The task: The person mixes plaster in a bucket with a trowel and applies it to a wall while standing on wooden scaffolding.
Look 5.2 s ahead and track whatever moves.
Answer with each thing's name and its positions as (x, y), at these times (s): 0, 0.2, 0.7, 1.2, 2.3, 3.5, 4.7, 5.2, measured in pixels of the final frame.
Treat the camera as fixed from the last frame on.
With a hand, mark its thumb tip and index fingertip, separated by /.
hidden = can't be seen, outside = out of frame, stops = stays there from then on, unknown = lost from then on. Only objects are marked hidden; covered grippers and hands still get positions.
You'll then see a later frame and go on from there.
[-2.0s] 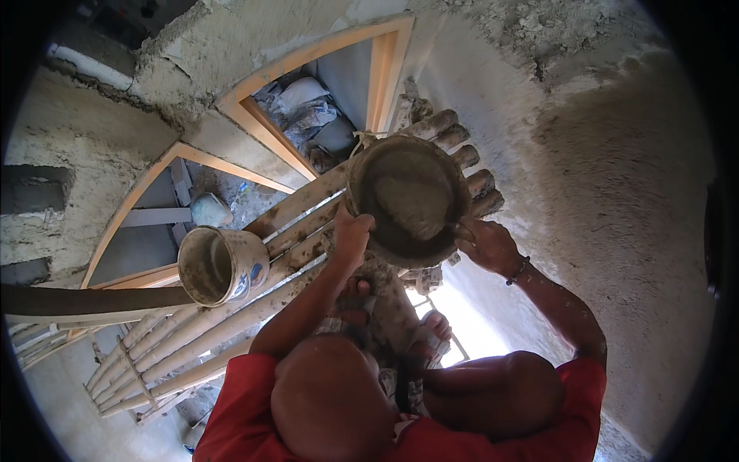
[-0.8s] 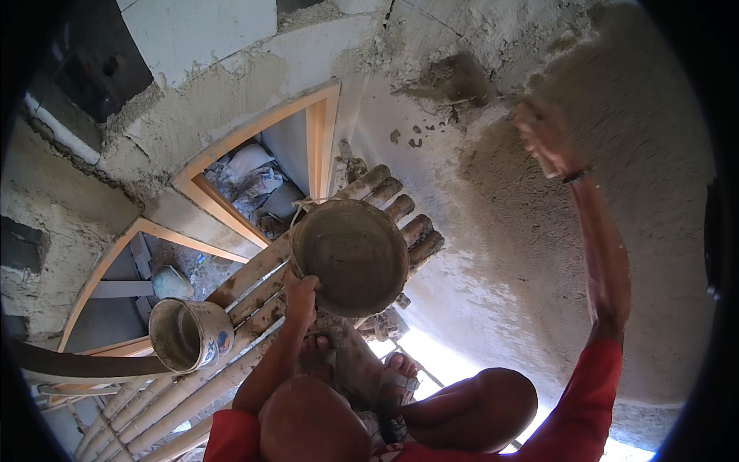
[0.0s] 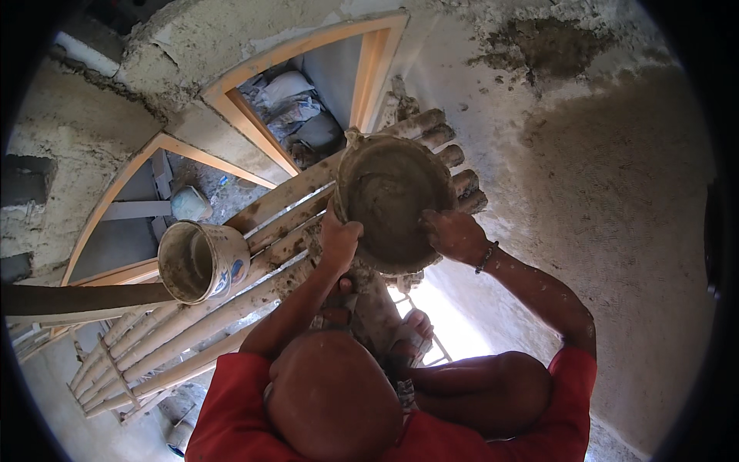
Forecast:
wooden-handled trowel: (406, 211) (407, 212) (433, 169) (533, 14) (406, 203) (558, 6) (412, 203) outside
right hand: (431, 232)/(429, 219) (444, 241)/(441, 221) (487, 210)/(488, 175) (577, 44)/(573, 36) (440, 237)/(439, 216) (572, 23)/(573, 13) (454, 231)/(449, 206) (574, 28)/(543, 3)

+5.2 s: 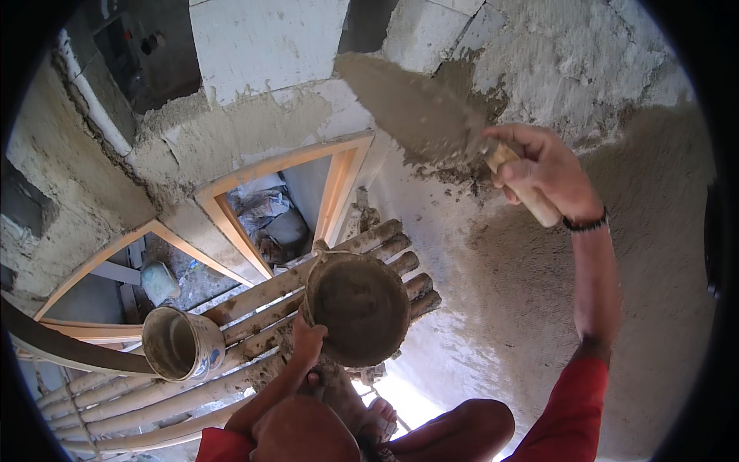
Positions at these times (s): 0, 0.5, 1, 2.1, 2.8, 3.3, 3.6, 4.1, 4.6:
wooden-handled trowel: (439, 121) (480, 119) (396, 292) (437, 206) (426, 277) (378, 337) (377, 324) (415, 282) (607, 127)
dark plaster-coated bucket: (357, 310) (358, 309) (368, 312) (356, 310) (365, 311) (372, 316) (366, 317) (363, 319) (365, 313)
left hand: (322, 330)/(314, 302) (324, 330)/(316, 304) (338, 334)/(329, 305) (321, 330)/(312, 302) (331, 332)/(325, 304) (345, 336)/(333, 305) (334, 341)/(324, 314) (327, 335)/(322, 306) (330, 335)/(324, 306)
right hand: (499, 170)/(480, 144) (512, 148)/(509, 139) (418, 313)/(412, 301) (501, 256)/(494, 223) (468, 295)/(463, 278) (397, 350)/(395, 337) (406, 351)/(403, 332) (471, 318)/(473, 283) (626, 162)/(628, 141)

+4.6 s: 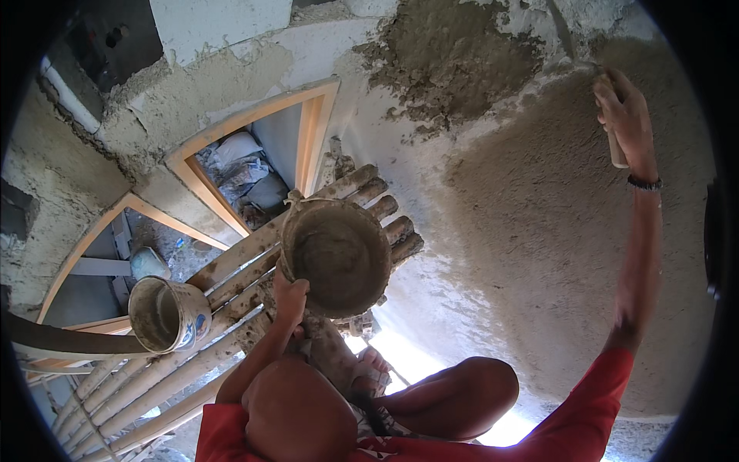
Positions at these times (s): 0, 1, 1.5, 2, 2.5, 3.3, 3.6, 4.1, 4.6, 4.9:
wooden-handled trowel: (572, 52) (354, 274) (346, 264) (371, 146) outside (378, 227) (352, 260) (353, 237) (358, 70) (456, 14)
left hand: (303, 284)/(295, 256) (318, 293)/(300, 260) (309, 288)/(297, 260) (308, 285)/(297, 257) (307, 285)/(295, 257) (318, 277)/(307, 244) (321, 282)/(307, 249) (305, 281)/(295, 252) stops
right hand: (596, 84)/(597, 68) (380, 285)/(378, 277) (378, 289)/(374, 271) (441, 190)/(446, 158) outside (407, 241)/(401, 229) (380, 274)/(375, 261) (393, 265)/(391, 247) (409, 89)/(410, 91) (462, 35)/(466, 30)

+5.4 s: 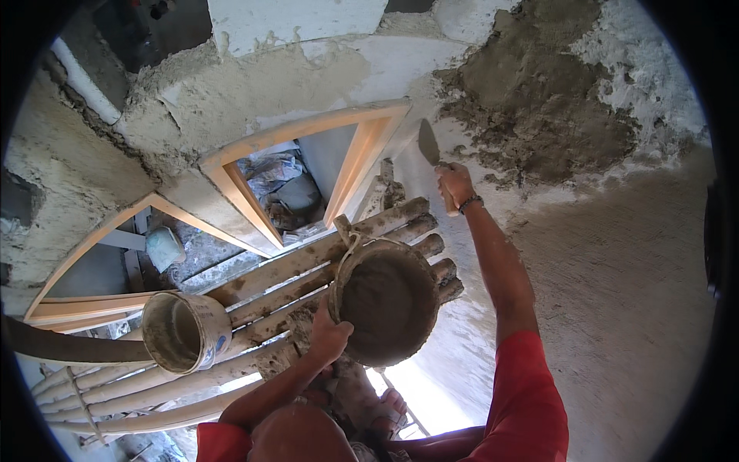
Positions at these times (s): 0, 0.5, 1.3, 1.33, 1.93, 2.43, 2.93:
wooden-handled trowel: (432, 151) (449, 135) (476, 158) (462, 163) (526, 188) (423, 283) (387, 325)
left hand: (346, 325)/(338, 294) (343, 325)/(335, 294) (344, 322)/(337, 288) (342, 322)/(335, 288) (339, 321)/(335, 288) (362, 323)/(354, 287) (356, 329)/(347, 292)
right hand: (435, 169)/(438, 173) (455, 157)/(457, 161) (500, 208)/(509, 185) (495, 216)/(503, 190) (538, 222)/(533, 209) (448, 302)/(445, 292) (417, 344)/(412, 333)

